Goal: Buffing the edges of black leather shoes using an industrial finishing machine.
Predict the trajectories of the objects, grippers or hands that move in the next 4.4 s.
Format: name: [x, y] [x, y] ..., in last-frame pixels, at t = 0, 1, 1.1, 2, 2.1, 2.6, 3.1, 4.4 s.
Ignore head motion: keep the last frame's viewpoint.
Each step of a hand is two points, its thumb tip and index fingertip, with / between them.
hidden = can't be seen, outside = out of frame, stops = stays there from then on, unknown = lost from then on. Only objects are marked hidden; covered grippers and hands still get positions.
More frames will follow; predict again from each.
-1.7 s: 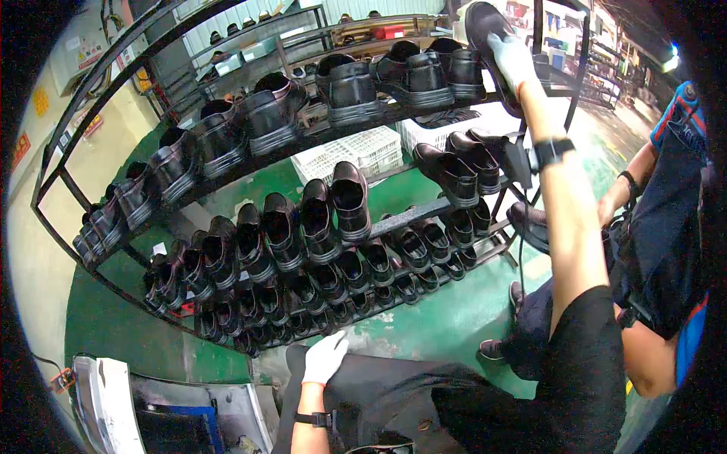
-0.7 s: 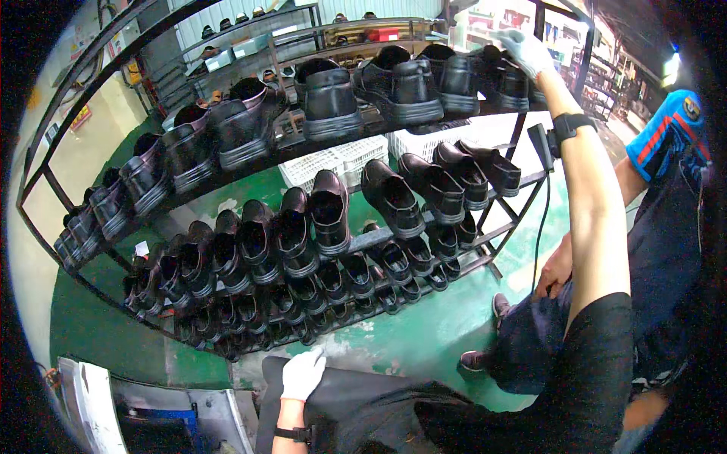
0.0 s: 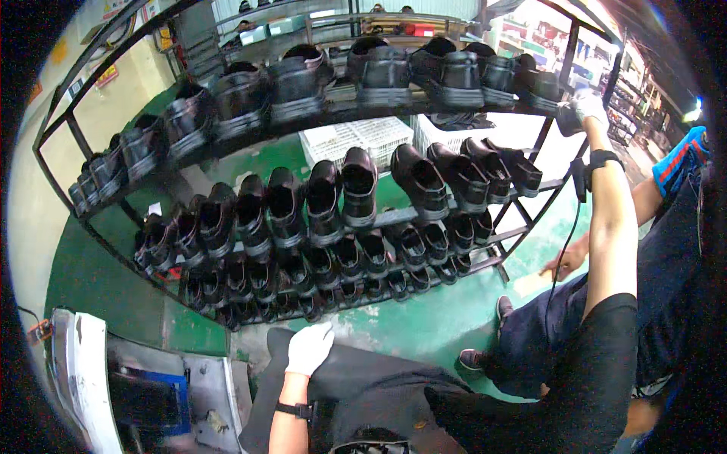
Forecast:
black leather shoe: [570, 116] [293, 348] [285, 360] [322, 358] [322, 357] [302, 343] [311, 340] [312, 355]
left hand: [332, 334]/[329, 327] [236, 362]/[267, 318] [232, 383]/[261, 332] [262, 378]/[290, 330] [266, 378]/[292, 332] [263, 336]/[283, 322] [273, 333]/[291, 324] unknown
right hand: [573, 98]/[578, 103] [333, 403]/[345, 394] [329, 415]/[337, 406] [336, 410]/[331, 399] [338, 409]/[335, 398] [308, 375]/[306, 361] [312, 366]/[302, 344] [307, 332]/[294, 310]

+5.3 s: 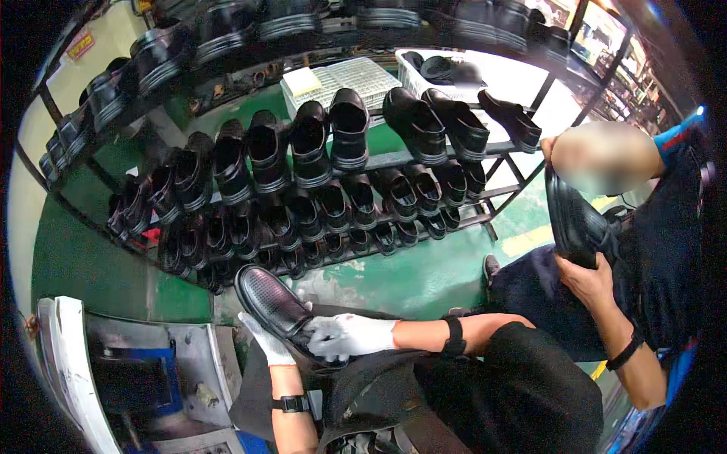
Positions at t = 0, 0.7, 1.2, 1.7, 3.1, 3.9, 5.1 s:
black leather shoe: [281, 311] [298, 309] [303, 315] [243, 371] [186, 393] [208, 399] [177, 406]
left hand: [237, 314]/[270, 285] [248, 382]/[235, 375] [228, 415]/[220, 410] [208, 377]/[214, 349] [155, 409]/[155, 393] [170, 411]/[174, 394] [165, 420]/[156, 401]
right hand: [317, 350]/[307, 340] [301, 323]/[298, 310] [296, 330]/[313, 327] [234, 359]/[232, 370] [178, 372]/[171, 369] [180, 364]/[171, 368] [177, 375]/[168, 372]

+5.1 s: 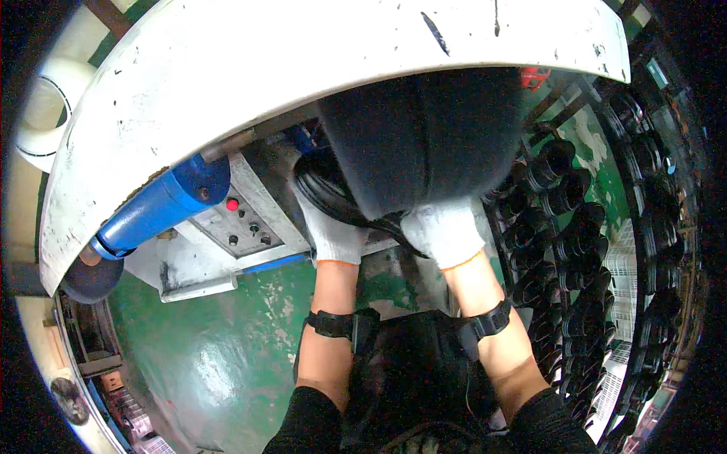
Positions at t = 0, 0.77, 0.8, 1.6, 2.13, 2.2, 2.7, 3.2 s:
black leather shoe: [346, 202] [459, 196] [461, 193] [434, 234] [537, 317] [552, 338] hidden hidden
left hand: [304, 177]/[333, 151] [393, 176]/[417, 156] [395, 175]/[419, 155] [382, 193]/[434, 174] [484, 240]/[555, 238] [510, 256]/[571, 242] [613, 403]/[605, 403] [592, 387]/[582, 390]
right hand: [412, 204]/[407, 182] [478, 189]/[473, 179] [479, 188]/[474, 182] [453, 234]/[438, 205] [501, 408]/[523, 392] [518, 414]/[534, 405] unknown

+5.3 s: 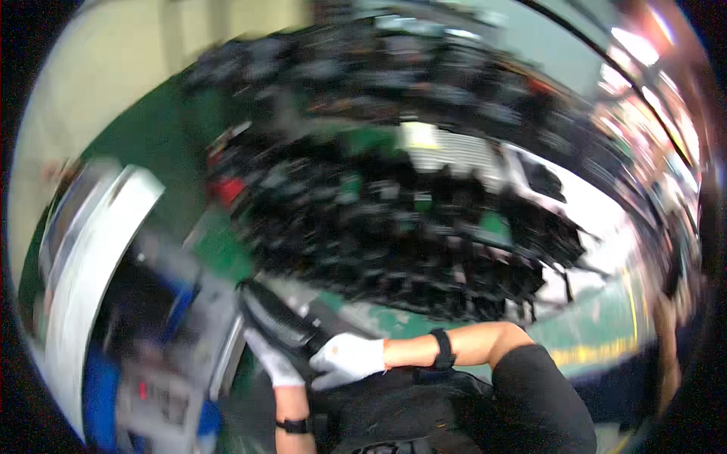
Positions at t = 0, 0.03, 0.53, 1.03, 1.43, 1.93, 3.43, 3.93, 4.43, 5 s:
black leather shoe: [284, 323] [269, 331] [182, 349] [167, 330] [164, 322] [172, 340] [150, 340] [208, 304] [175, 308] [161, 330]
left hand: [242, 329]/[271, 302] [232, 334]/[259, 307] [179, 348]/[192, 324] [161, 329]/[174, 313] [160, 322]/[172, 313] [161, 336]/[176, 324] [144, 348]/[148, 327] [207, 308]/[206, 291] [184, 323]/[187, 307] [181, 327]/[185, 295]
right hand: [316, 382]/[329, 367] [306, 384]/[321, 370] [209, 315]/[199, 328] [192, 296]/[186, 298] [197, 300]/[194, 298] [187, 301]/[184, 295] [191, 322]/[201, 325] [212, 271]/[209, 261] [174, 271]/[178, 268] [199, 295]/[180, 307]

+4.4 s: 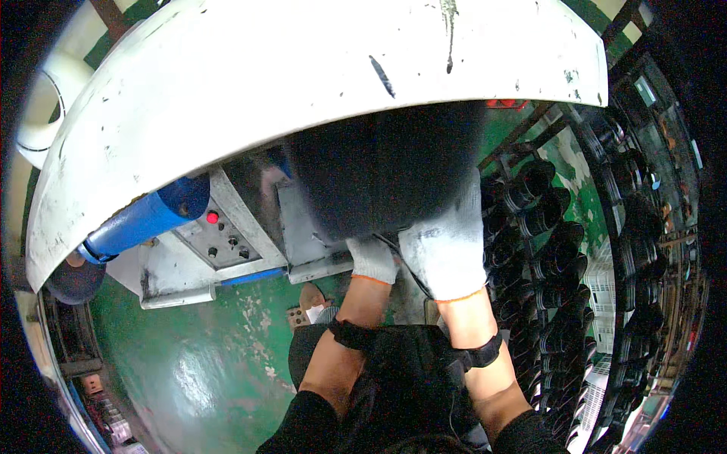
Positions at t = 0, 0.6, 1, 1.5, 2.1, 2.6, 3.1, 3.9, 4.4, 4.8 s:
black leather shoe: [398, 247] [368, 287] [535, 405] hidden hidden hidden hidden hidden hidden hidden
black leather shoe: hidden hidden hidden hidden outside outside [492, 394] [384, 272] [360, 248] [355, 228]
left hand: [344, 209]/[365, 189] [344, 225]/[408, 209] [462, 285]/[523, 281] [550, 381]/[547, 379] [535, 366]/[533, 367] [525, 375]/[528, 377] [477, 349]/[516, 346] [334, 209]/[370, 194] [302, 190]/[334, 182] [314, 192]/[348, 182]
right hand: [427, 164]/[428, 160] [458, 269]/[396, 237] [498, 384]/[489, 370] unknown

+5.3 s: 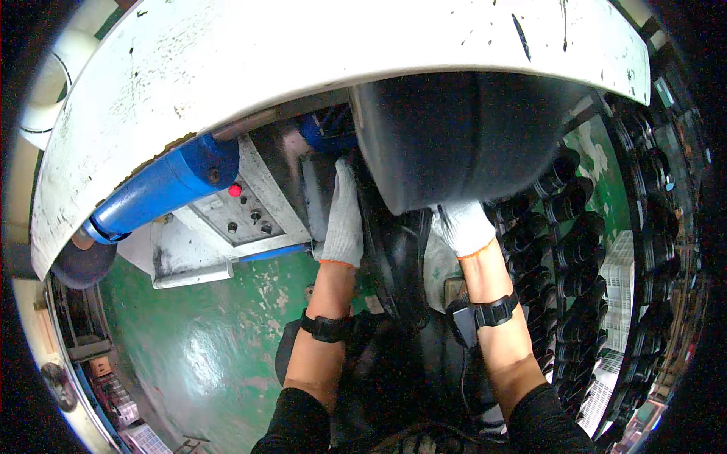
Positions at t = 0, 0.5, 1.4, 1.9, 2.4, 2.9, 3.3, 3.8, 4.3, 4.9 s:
black leather shoe: [400, 255] [410, 230] [357, 183] [464, 229] [459, 214] [463, 241] [519, 334] hidden outside hidden
left hand: [339, 168]/[363, 168] [411, 194]/[396, 168] [312, 167]/[337, 143] [396, 172]/[418, 160] [390, 173]/[415, 156] [394, 196]/[436, 179] [462, 249]/[515, 241] [570, 364]/[569, 366] [563, 360]/[562, 361] [550, 366]/[554, 365]
right hand: [426, 193]/[428, 160] [464, 184]/[462, 160] [401, 205]/[393, 179] [477, 178]/[481, 157] [462, 172]/[462, 157] [515, 226]/[463, 190] [505, 333]/[497, 320] unknown

